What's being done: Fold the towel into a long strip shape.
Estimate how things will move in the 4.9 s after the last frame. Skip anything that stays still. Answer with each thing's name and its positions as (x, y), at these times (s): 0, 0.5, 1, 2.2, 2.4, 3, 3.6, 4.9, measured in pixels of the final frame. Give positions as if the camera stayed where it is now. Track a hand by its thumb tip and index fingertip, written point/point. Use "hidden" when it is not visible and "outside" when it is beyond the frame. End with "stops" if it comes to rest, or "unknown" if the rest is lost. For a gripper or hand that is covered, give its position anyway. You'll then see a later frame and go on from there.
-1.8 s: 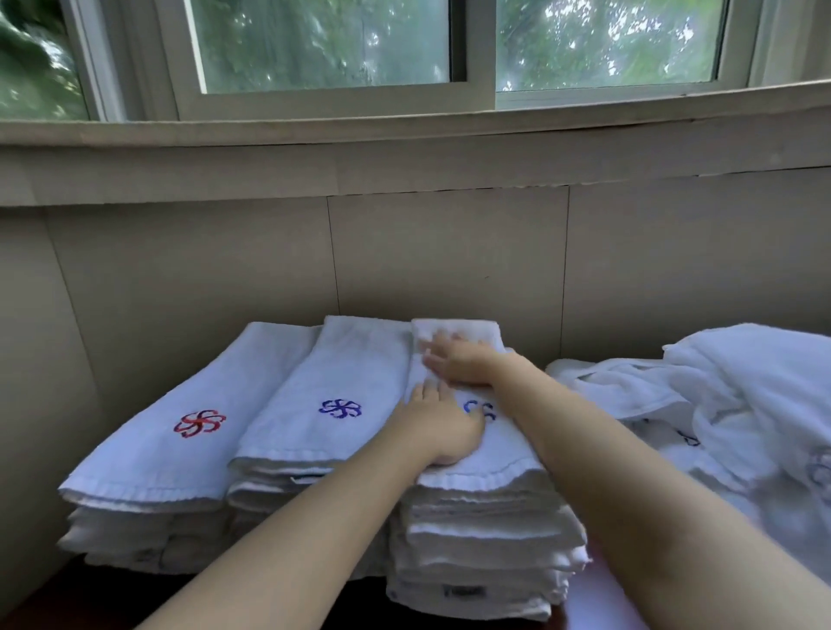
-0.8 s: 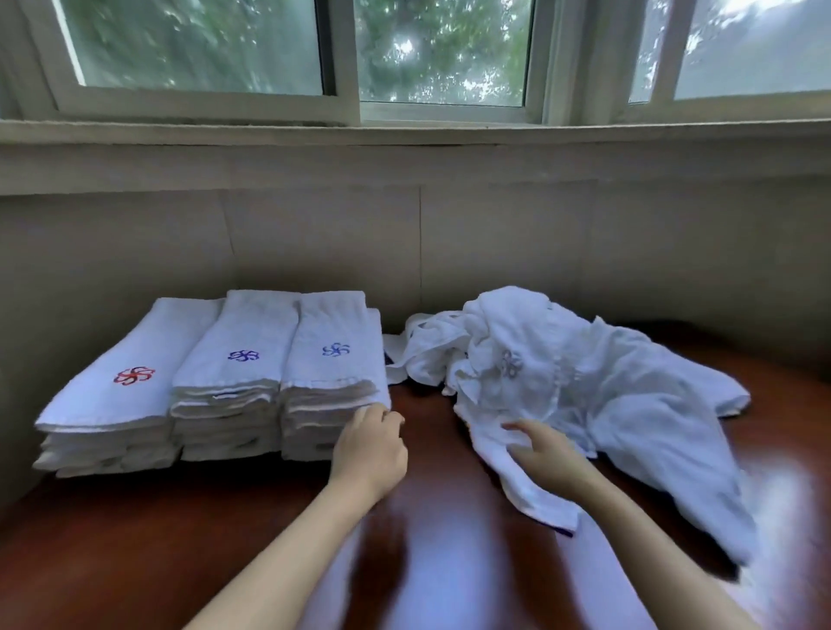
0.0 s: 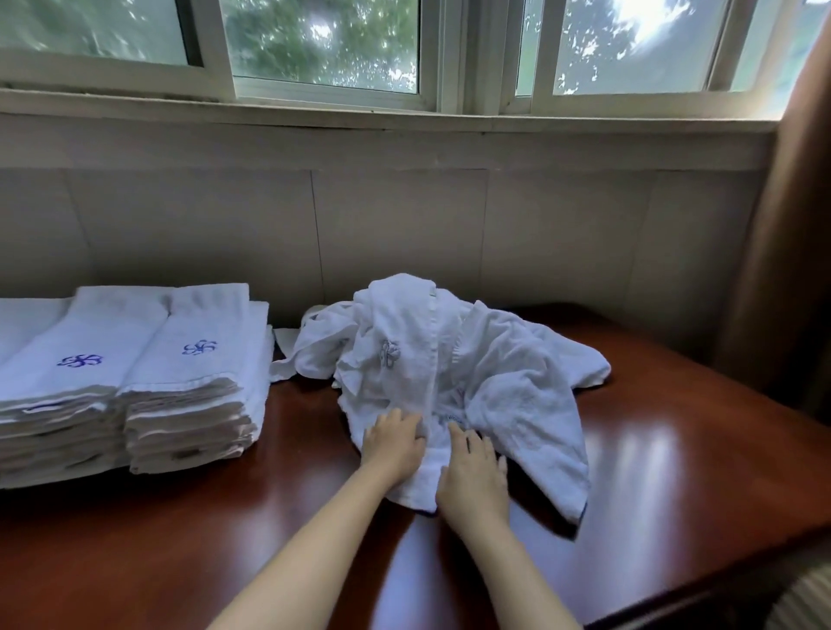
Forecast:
white towel with purple flower: (405, 370) (387, 380) (293, 502) (149, 617) outside outside (98, 600) outside
white towel with red flower: hidden hidden (264, 439) (264, 439) (264, 439) (196, 532) (284, 419) (413, 366)
left hand: (416, 429)/(411, 424) (374, 458)/(382, 458) (218, 615)/(236, 556) (61, 585)/(103, 592) (121, 588)/(141, 591) (104, 609)/(136, 610) (30, 583)/(78, 555) outside/(36, 599)
right hand: (450, 461)/(458, 409) (419, 449)/(403, 411) (338, 537)/(347, 526) (267, 591)/(241, 576) (365, 533)/(335, 509) (177, 574)/(188, 541) (304, 402)/(286, 363) (340, 624)/outside

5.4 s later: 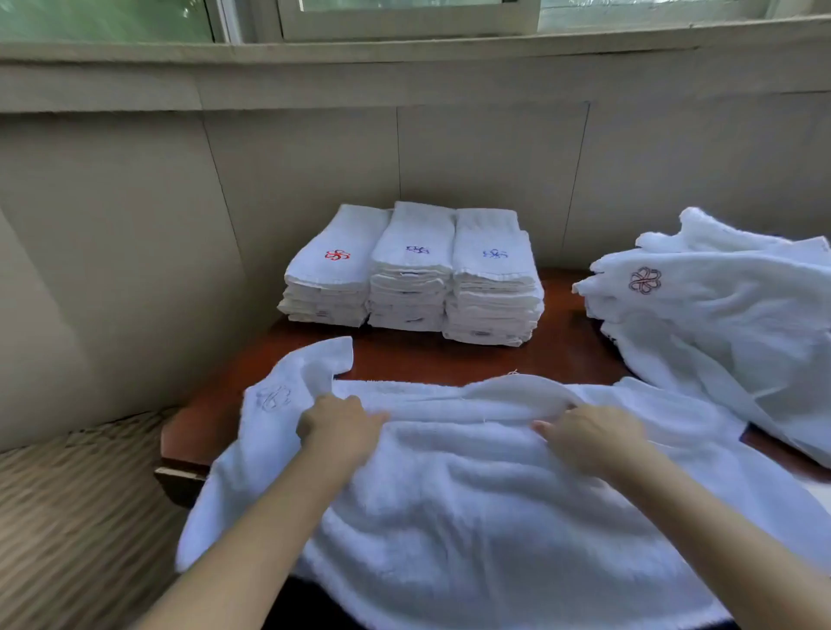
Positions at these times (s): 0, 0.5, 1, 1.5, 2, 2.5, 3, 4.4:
white towel with purple flower: (474, 494) (464, 494) (469, 463) (440, 456) (441, 406) (461, 442) (473, 447) (481, 452)
left hand: (376, 410)/(359, 396) (367, 383)/(358, 362) (371, 359)/(359, 344) (275, 360)/(251, 347) (277, 278)/(262, 284) (231, 362)/(246, 347) (384, 387)/(372, 378) (496, 396)/(487, 384)
right hand: (537, 416)/(536, 417) (545, 428)/(549, 436) (562, 383)/(570, 363) (548, 365)/(542, 347) (608, 297)/(605, 275) (606, 411)/(599, 400) (635, 423)/(631, 392) (797, 415)/(802, 428)

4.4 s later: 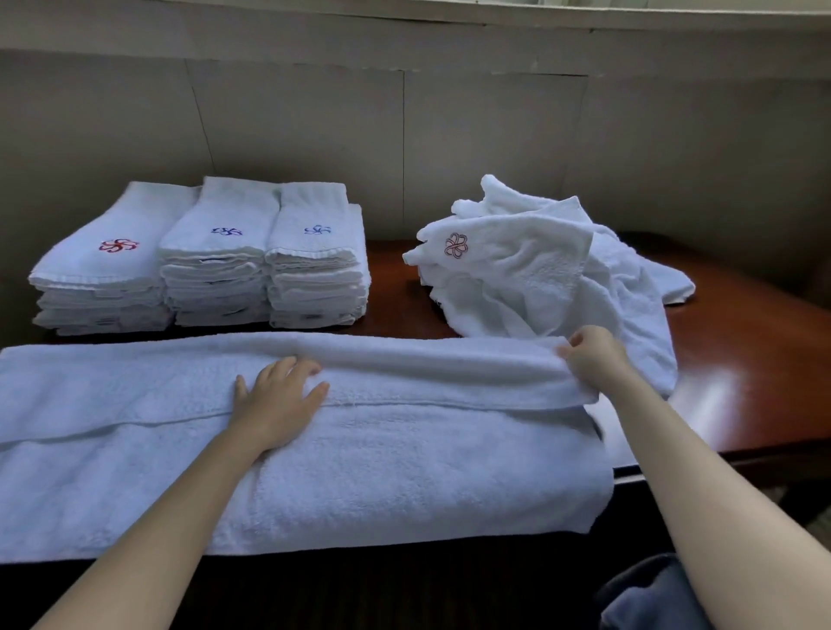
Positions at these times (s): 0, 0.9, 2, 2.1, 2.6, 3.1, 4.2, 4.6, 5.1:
white towel with purple flower: (312, 442) (303, 443) (309, 444) (310, 445) (281, 442) (273, 446) (327, 441) (309, 443) (295, 402)
left hand: (322, 380)/(317, 369) (283, 378)/(288, 356) (239, 379)/(219, 361) (198, 382)/(172, 367) outside outside (233, 400)/(225, 369) (199, 575)/(231, 464) outside
right hand: (568, 346)/(570, 356) (548, 351)/(569, 358) (366, 379)/(368, 349) (340, 390)/(337, 368) (264, 381)/(272, 378) (291, 374)/(279, 351) (417, 368)/(417, 348) (302, 509)/(300, 461) (349, 403)/(323, 374)

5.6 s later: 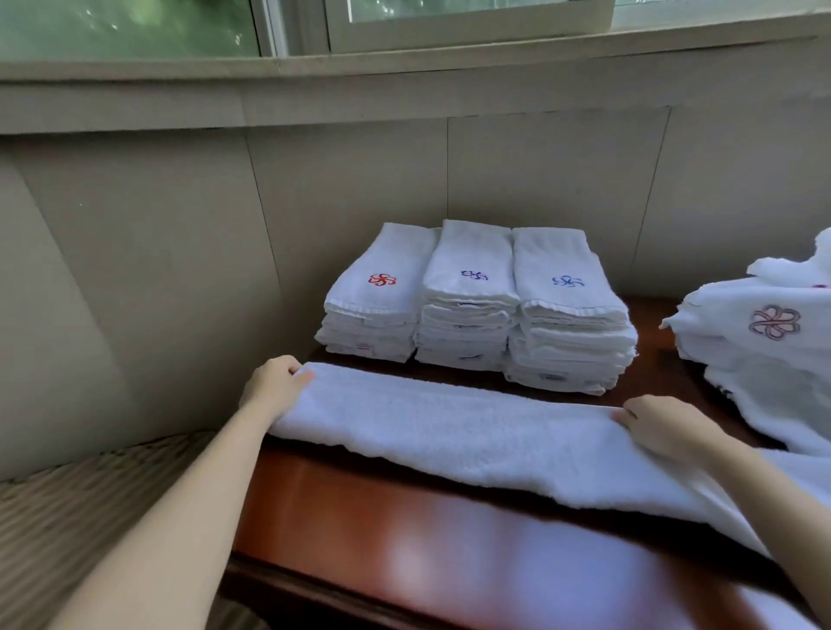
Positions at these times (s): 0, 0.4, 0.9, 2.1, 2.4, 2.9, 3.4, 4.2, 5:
white towel with purple flower: (545, 448) (547, 449) (590, 485) (603, 532) (611, 527) (625, 518) (625, 527) (624, 517) (776, 555)
left hand: (305, 369)/(302, 382) (324, 355)/(304, 359) (449, 407)/(431, 389) (534, 454)/(502, 439) (564, 451)/(536, 421) (561, 443)/(537, 423) (568, 455)/(555, 481) (334, 412)/(320, 414) (673, 475)/(666, 459)
right hand: (611, 407)/(633, 433) (608, 407)/(632, 430) (629, 429)/(642, 452) (644, 464)/(667, 485) outside outside (686, 524)/(699, 522) (529, 502)/(528, 446) (825, 491)/(796, 471)

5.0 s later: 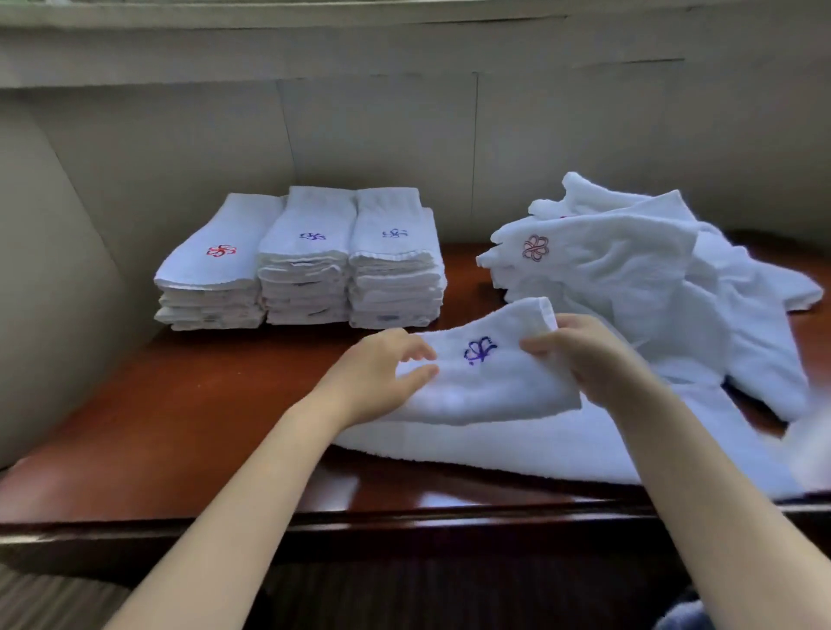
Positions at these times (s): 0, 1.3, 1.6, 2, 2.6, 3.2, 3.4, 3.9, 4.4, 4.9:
white towel with purple flower: (500, 403) (513, 402) (500, 402) (493, 447) (465, 457) (286, 251) (249, 210) (257, 227) (261, 237) (253, 245)
left hand: (434, 365)/(436, 356) (429, 384)/(403, 382) (420, 405)/(422, 360) (407, 370)/(369, 358) (427, 396)/(421, 346) (207, 138)/(195, 88) (190, 148)/(185, 172) (207, 227)/(196, 228) (206, 238)/(197, 217) (243, 261)/(234, 236)
right hand: (528, 354)/(517, 346) (689, 386)/(696, 376) (556, 383)/(555, 360) (533, 389)/(561, 411) (499, 400)/(484, 356) (296, 174)/(300, 123) (261, 159)/(273, 133) (263, 211)/(272, 207) (238, 215)/(254, 203) (241, 230)/(250, 222)

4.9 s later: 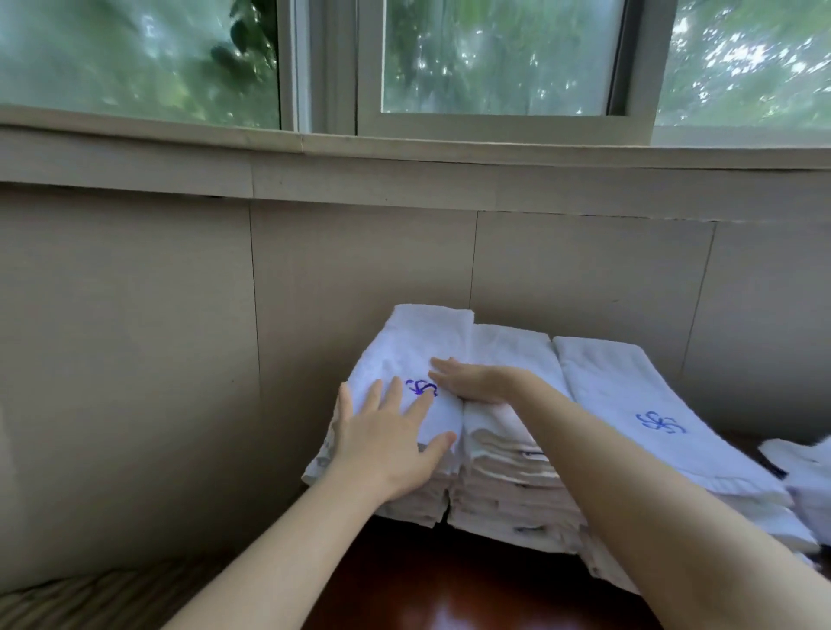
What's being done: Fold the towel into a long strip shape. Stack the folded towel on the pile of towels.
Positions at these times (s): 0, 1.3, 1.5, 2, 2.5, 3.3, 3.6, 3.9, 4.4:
white towel with purple flower: (405, 374) (396, 358) stops
left hand: (445, 428)/(430, 384) outside outside unknown
right hand: (429, 372)/(433, 359) outside outside unknown

